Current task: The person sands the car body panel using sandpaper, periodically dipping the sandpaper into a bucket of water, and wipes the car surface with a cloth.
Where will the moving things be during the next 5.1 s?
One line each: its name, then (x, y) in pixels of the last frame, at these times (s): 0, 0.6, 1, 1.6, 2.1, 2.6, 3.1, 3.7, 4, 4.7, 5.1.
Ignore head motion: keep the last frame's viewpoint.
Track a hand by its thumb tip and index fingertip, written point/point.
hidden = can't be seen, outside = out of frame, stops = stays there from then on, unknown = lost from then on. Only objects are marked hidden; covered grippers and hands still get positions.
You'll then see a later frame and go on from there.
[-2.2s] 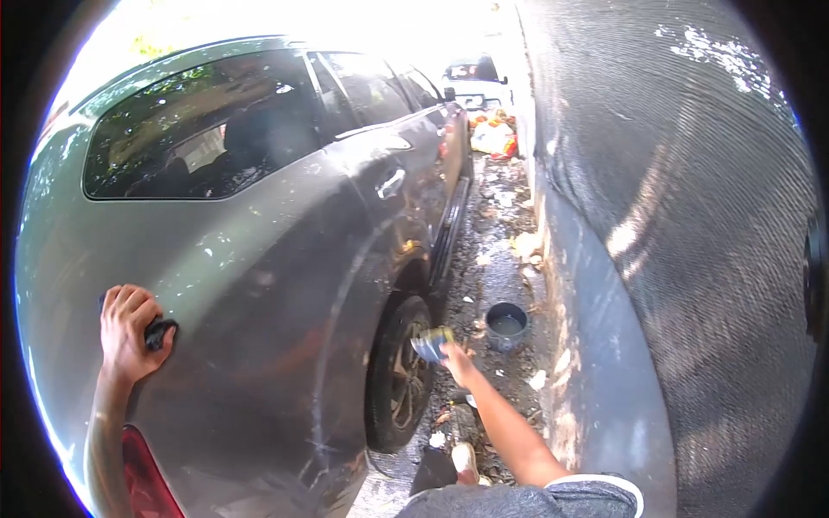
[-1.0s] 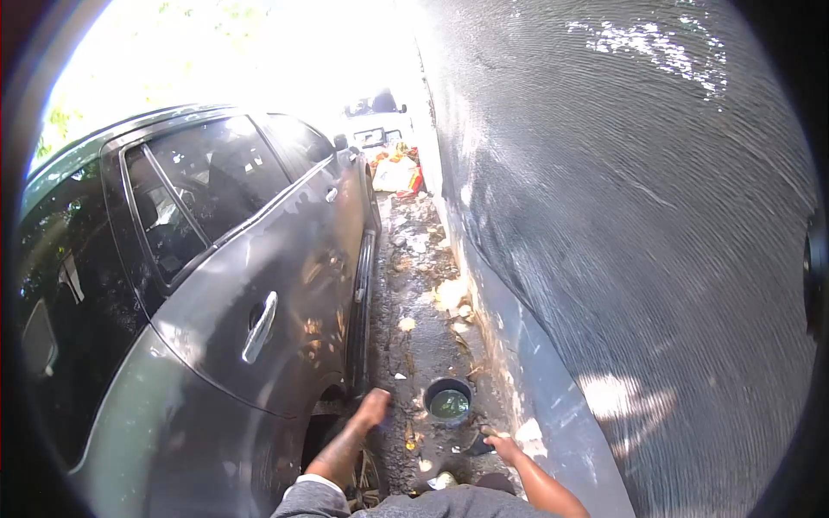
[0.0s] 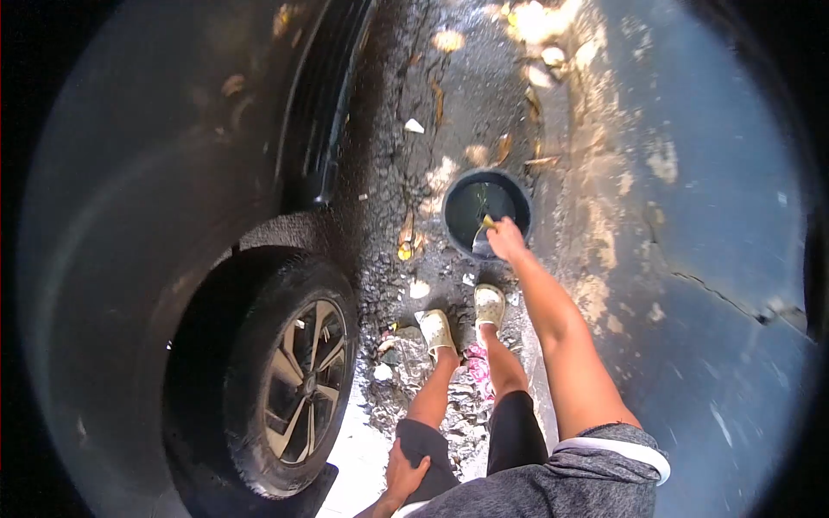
dark folded sandpaper with yellow backing: (484, 237) (494, 233) (536, 443) outside outside hidden outside outside outside outside outside
left hand: (429, 456)/(394, 437) (419, 459)/(387, 439) (456, 407)/(417, 343) unknown
right hand: (490, 226)/(492, 226) (497, 221)/(494, 230) (525, 459)/(500, 446) outside unknown

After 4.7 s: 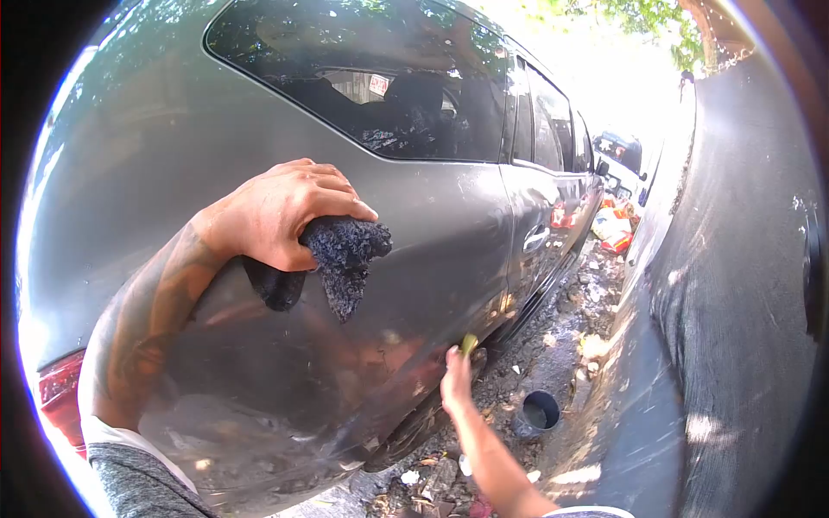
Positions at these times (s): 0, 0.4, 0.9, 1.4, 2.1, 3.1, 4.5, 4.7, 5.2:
dark folded sandpaper with yellow backing: (466, 347) (485, 361) (474, 286) (428, 278) (414, 279) (421, 260) (468, 342) (482, 326) (458, 353)
dark fluffy microfiber cloth: (340, 255) (340, 255) (337, 276) (337, 278) (336, 281) (341, 278) (353, 270) stops
right hand: (454, 349)/(459, 341) (507, 354)/(491, 346) (514, 294)/(479, 255) (433, 246)/(440, 227) (410, 236)/(409, 221) (447, 272)/(440, 232) (461, 338)/(481, 322) (473, 322)/(493, 308) (453, 346)/(474, 328)

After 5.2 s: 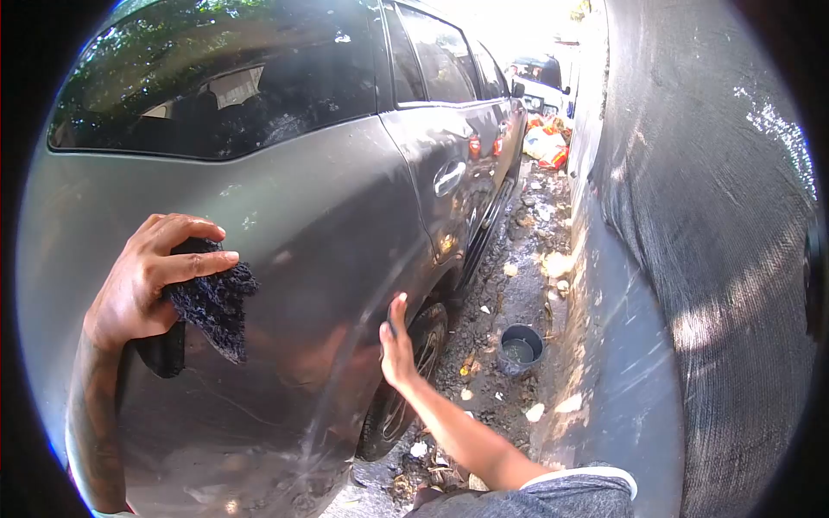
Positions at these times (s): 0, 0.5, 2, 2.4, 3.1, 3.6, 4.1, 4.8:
dark folded sandpaper with yellow backing: (392, 326) (419, 298) (434, 313) (529, 196) (453, 275) (396, 331) (410, 304) (412, 309)
right hand: (383, 321)/(402, 294) (401, 316)/(410, 299) (442, 301)/(430, 294) (523, 164)/(529, 147) (521, 117)/(527, 117) (391, 311)/(405, 298) (400, 304)/(406, 293) (404, 300)/(402, 293)

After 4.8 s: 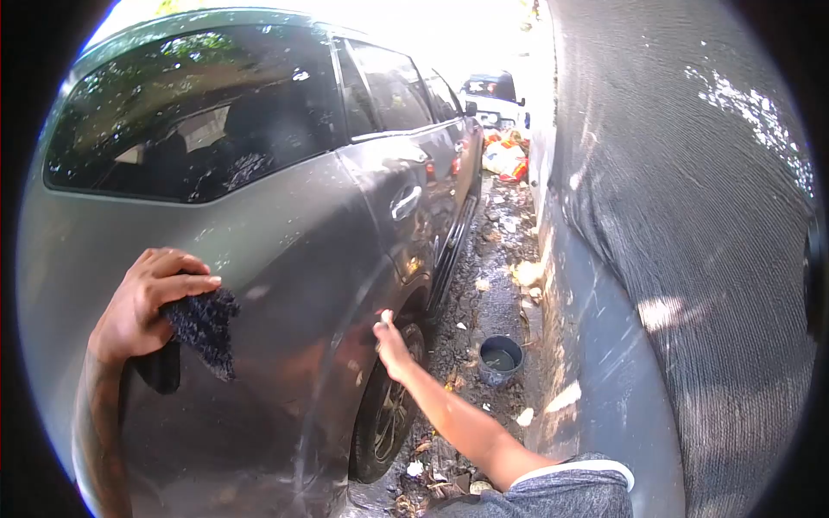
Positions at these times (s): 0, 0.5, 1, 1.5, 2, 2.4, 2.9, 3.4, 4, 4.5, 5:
dark folded sandpaper with yellow backing: (383, 329) (362, 373) (379, 332) (366, 349) (372, 316) (350, 344) (362, 322) (380, 304) (381, 315) (376, 316) (385, 286)
dark fluffy microfiber cloth: (201, 324) (200, 328) (216, 321) (211, 296) (219, 316) (221, 314) (252, 282) (203, 278) (194, 308) (198, 313) (199, 313)
left hand: (171, 326)/(207, 281) (174, 345)/(209, 289) (198, 338)/(222, 269) (158, 278)/(188, 229) (215, 341)/(194, 250) (190, 314)/(227, 300) (247, 273)/(235, 253) (192, 285)/(181, 265) (169, 301)/(160, 276) (167, 295)/(160, 273) (171, 293)/(163, 270)
right hand: (375, 321)/(372, 315) (352, 373)/(363, 349) (370, 328)/(378, 314) (356, 341)/(367, 319) (361, 314)/(371, 299) (341, 340)/(360, 317) (350, 315)/(368, 298) (370, 298)/(379, 286) (367, 306)/(368, 297) (363, 320)/(366, 308) (378, 287)/(385, 266)

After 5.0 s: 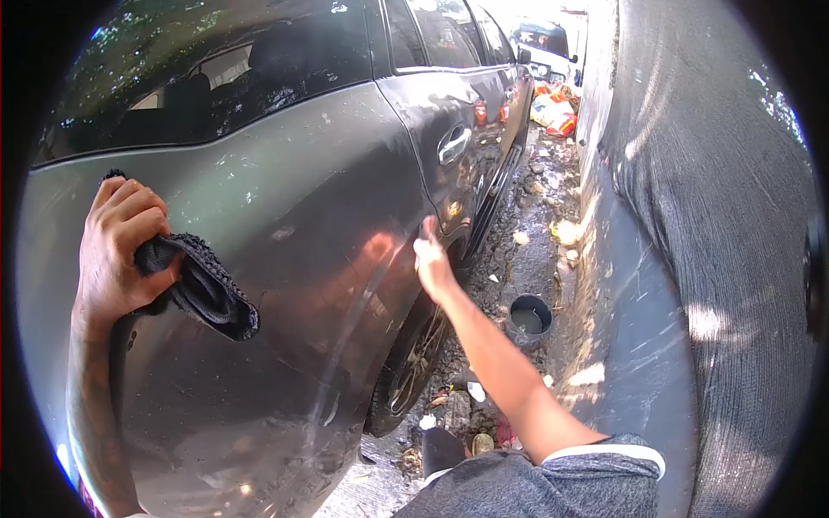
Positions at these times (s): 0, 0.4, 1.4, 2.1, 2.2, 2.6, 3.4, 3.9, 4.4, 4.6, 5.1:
dark folded sandpaper with yellow backing: (425, 237) (421, 243) (422, 246) (429, 221) (424, 233) (431, 228) (428, 241) (425, 247) (418, 249) (426, 243) (432, 255)
right hand: (416, 238)/(426, 214) (416, 237)/(427, 214) (419, 240)/(422, 222) (426, 225)/(430, 199) (420, 239)/(425, 210) (421, 222)/(435, 211) (417, 235)/(434, 218) (413, 235)/(426, 213) (417, 245)/(424, 220) (424, 236)/(428, 214) (431, 240)/(438, 231)

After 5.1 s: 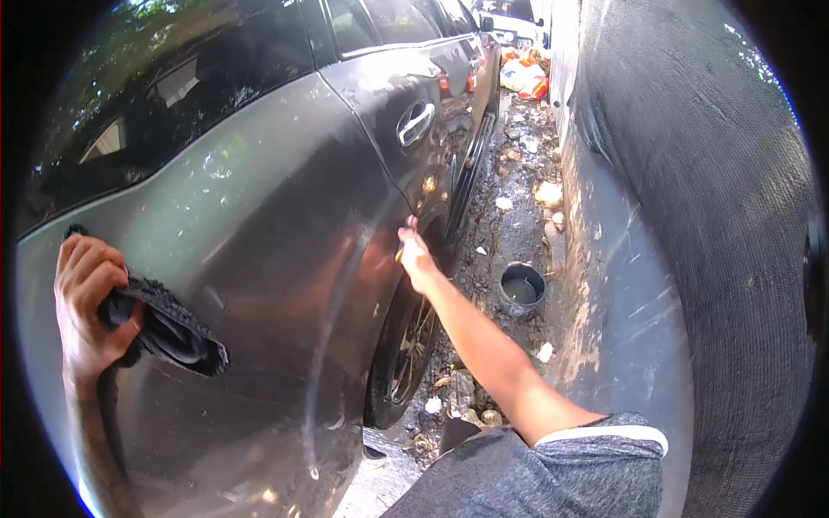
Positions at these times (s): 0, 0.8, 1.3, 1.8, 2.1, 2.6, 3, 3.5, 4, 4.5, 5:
dark folded sandpaper with yellow backing: (405, 242) (412, 239) (410, 239) (377, 296) (391, 263) (381, 317) (380, 303) (375, 308) (395, 248) (372, 315) (411, 250)
dark fluffy microfiber cloth: (166, 324) (164, 322) (157, 324) (158, 315) (204, 318) (244, 204) (217, 193) (117, 327) (129, 329) (131, 332) (137, 327)
left hand: (127, 303)/(109, 285) (130, 311)/(109, 293) (131, 316)/(112, 295) (129, 294)/(141, 270) (200, 276)/(173, 256) (226, 191)/(227, 183) (236, 185)/(222, 184) (115, 308)/(93, 323) (128, 313)/(97, 324) (124, 313)/(95, 323) (134, 311)/(100, 316)
right hand: (402, 228)/(409, 217) (403, 234)/(411, 222) (403, 219)/(414, 211) (365, 299)/(383, 268) (380, 255)/(394, 235) (356, 324)/(377, 289) (361, 306)/(382, 275) (361, 315)/(372, 274) (383, 236)/(399, 217) (367, 310)/(379, 272) (411, 228)/(407, 234)

